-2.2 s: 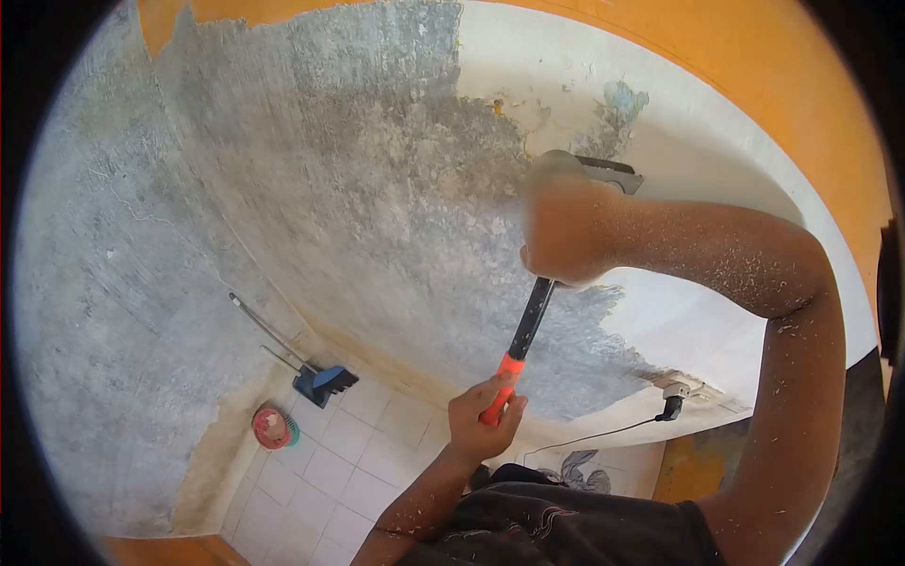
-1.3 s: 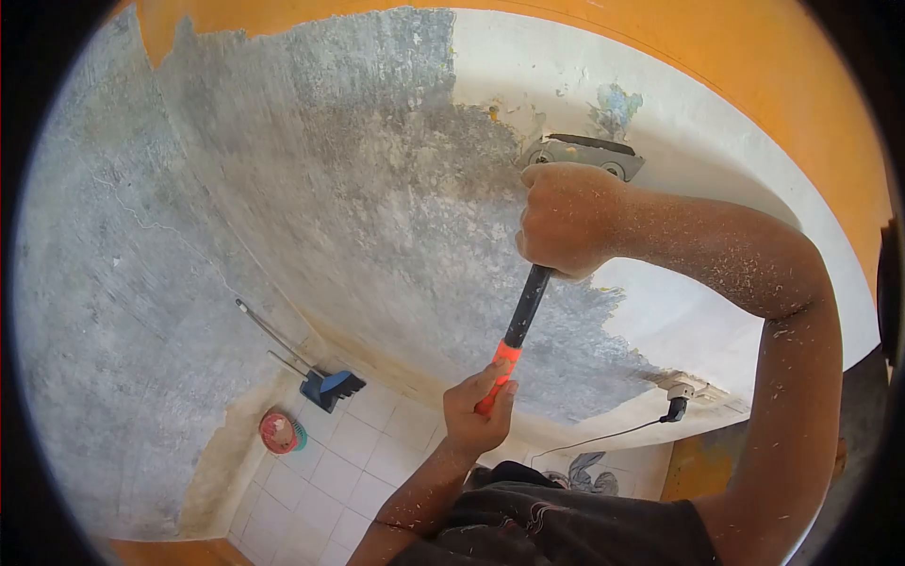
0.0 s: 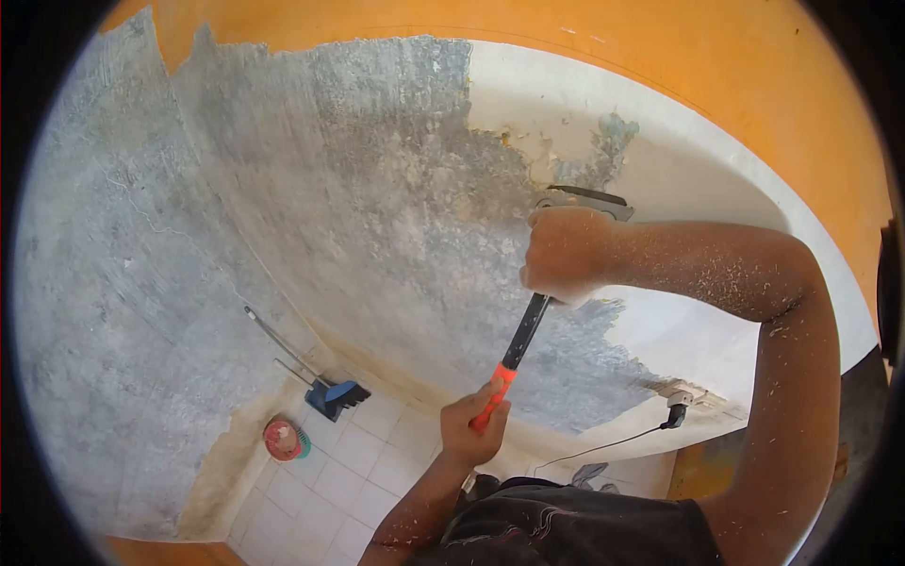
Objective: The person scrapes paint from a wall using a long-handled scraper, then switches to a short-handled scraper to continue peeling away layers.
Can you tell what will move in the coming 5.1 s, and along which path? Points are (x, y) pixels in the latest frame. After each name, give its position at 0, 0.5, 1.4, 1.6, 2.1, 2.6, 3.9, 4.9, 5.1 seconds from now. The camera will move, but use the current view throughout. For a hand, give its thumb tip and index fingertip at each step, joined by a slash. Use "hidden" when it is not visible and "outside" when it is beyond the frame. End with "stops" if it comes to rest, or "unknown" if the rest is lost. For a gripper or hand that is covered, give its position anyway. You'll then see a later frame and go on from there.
paint scraper with black and orange handle: (537, 306) (542, 306) (541, 289) (545, 292) (555, 296) (549, 291) (541, 296) (551, 297) (545, 288)
right hand: (564, 288)/(568, 275) (562, 278)/(570, 270) (568, 271)/(576, 263) (572, 274)/(578, 265) (581, 276)/(585, 263) (578, 273)/(583, 262) (572, 275)/(575, 269) (585, 270)/(586, 266) (580, 274)/(582, 267)

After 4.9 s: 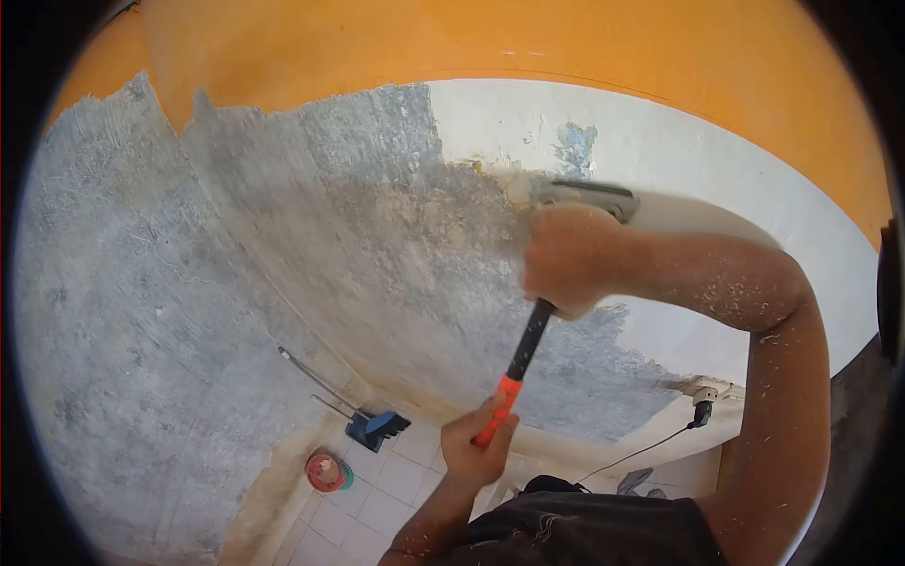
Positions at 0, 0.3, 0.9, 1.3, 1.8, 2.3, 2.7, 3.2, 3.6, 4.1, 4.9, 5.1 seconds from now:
paint scraper with black and orange handle: (542, 311) (535, 303) (539, 304) (551, 301) (546, 299) (531, 251) (525, 262) (541, 289) (546, 297) (520, 274) (523, 262) (533, 279)
left hand: (510, 418)/(499, 393) (506, 408)/(495, 383) (518, 402)/(508, 379) (540, 407)/(531, 379) (532, 409)/(525, 378) (511, 385)/(502, 346) (505, 398)/(497, 364) (519, 407)/(511, 370) (532, 418)/(522, 379) (507, 402)/(495, 362) (510, 392)/(497, 354) (518, 392)/(508, 360)
right hand: (570, 281)/(571, 277) (566, 285)/(567, 278) (570, 279)/(570, 272) (580, 269)/(568, 261) (573, 271)/(574, 261) (557, 230)/(563, 214) (557, 240)/(560, 227) (556, 250)/(561, 236) (560, 256)/(560, 241) (538, 257)/(549, 235) (540, 237)/(546, 224) (556, 258)/(557, 242)

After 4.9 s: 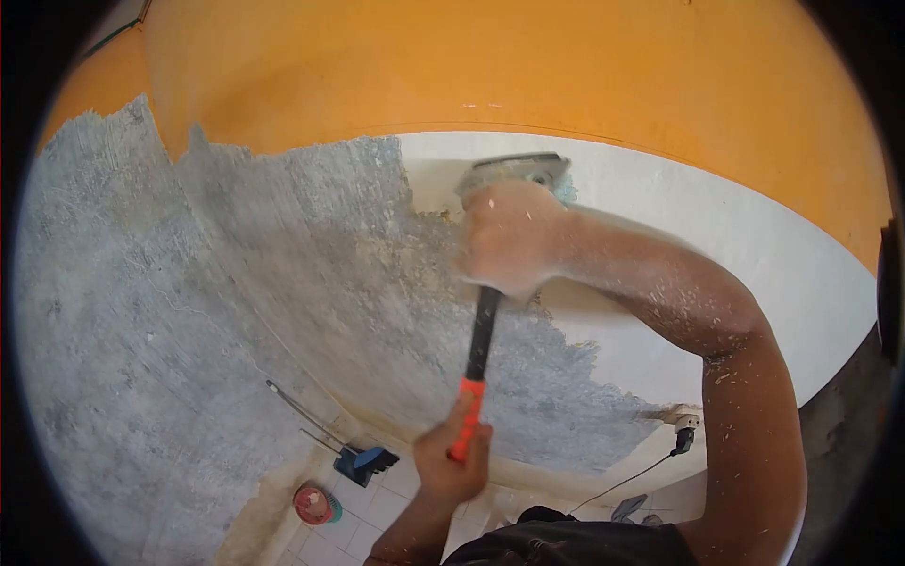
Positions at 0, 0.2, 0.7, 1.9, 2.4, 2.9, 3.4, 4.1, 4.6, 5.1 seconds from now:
paint scraper with black and orange handle: (486, 306) (499, 321) (500, 354) (540, 356) (546, 350) (536, 340) (546, 340) (539, 340) (535, 356) (522, 352)
left hand: (478, 428)/(464, 392) (489, 427)/(477, 397) (493, 442)/(474, 409) (529, 467)/(529, 460) (543, 470)/(535, 479) (554, 487)/(493, 448) (564, 489)/(553, 465) (534, 490)/(519, 471) (539, 499)/(534, 481) (526, 489)/(524, 482)
right hand: (502, 281)/(508, 268) (520, 300)/(520, 285) (514, 328)/(511, 325) (552, 284)/(538, 274) (559, 287)/(544, 272) (550, 274)/(534, 262) (565, 263)/(535, 271) (554, 253)/(529, 255) (555, 254)/(529, 260) (549, 237)/(521, 246)

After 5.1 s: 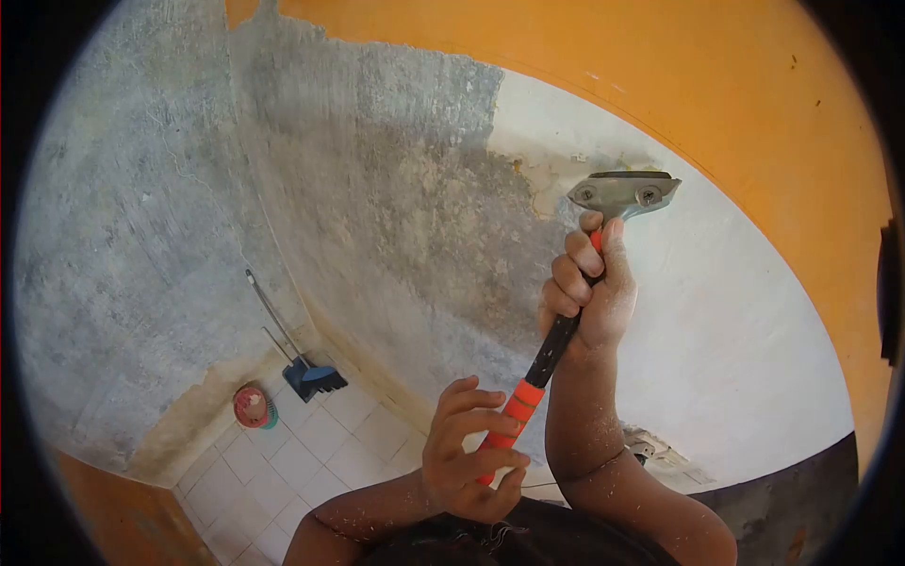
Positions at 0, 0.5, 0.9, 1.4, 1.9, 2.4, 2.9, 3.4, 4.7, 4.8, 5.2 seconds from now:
paint scraper with black and orange handle: (564, 327) (562, 321) (558, 312) (557, 339) (563, 333) (563, 329) (554, 342) (542, 328) (515, 356) (510, 351) (507, 361)
left hand: (514, 464)/(520, 457) (519, 444)/(522, 440) (521, 438)/(521, 433) (525, 449)/(523, 447) (546, 462)/(545, 462) (549, 457)/(547, 457) (538, 449)/(539, 449) (535, 430)/(538, 424) (428, 282)/(420, 283) (427, 278)/(413, 281) (430, 281)/(414, 291)
right hand: (622, 230)/(596, 226) (623, 226)/(592, 223) (615, 218)/(584, 216) (611, 239)/(583, 239) (602, 230)/(577, 235) (602, 225)/(576, 230) (591, 238)/(565, 243) (568, 229)/(546, 237) (521, 396)/(514, 398) stops

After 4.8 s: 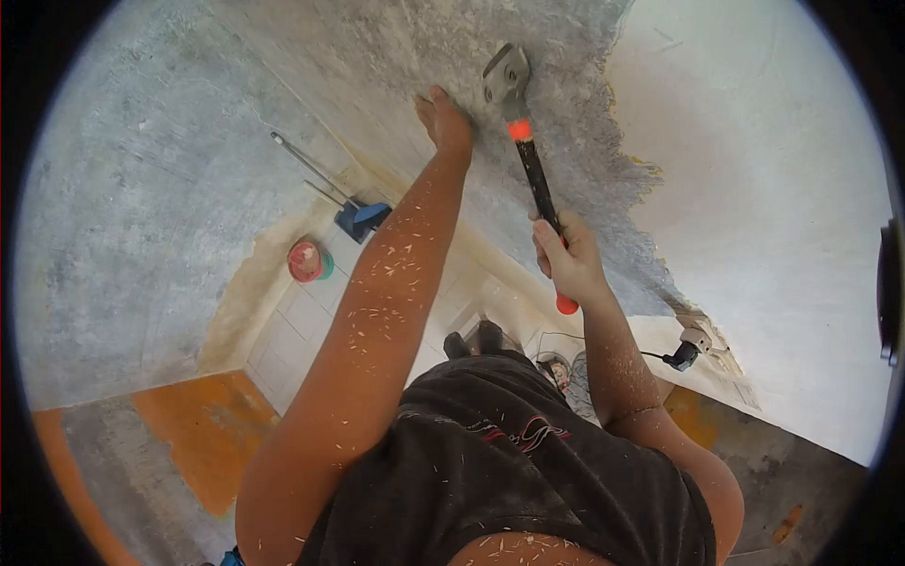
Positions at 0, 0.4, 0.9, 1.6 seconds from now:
paint scraper with black and orange handle: (534, 173) (534, 186) (577, 243) (606, 297)
left hand: (430, 88)/(421, 96) (431, 90)/(423, 107) (443, 113)/(441, 128) (520, 198)/(532, 221)
right hand: (544, 233)/(540, 237) (543, 239)/(542, 241) (564, 270)/(559, 282) (602, 295)/(588, 299)

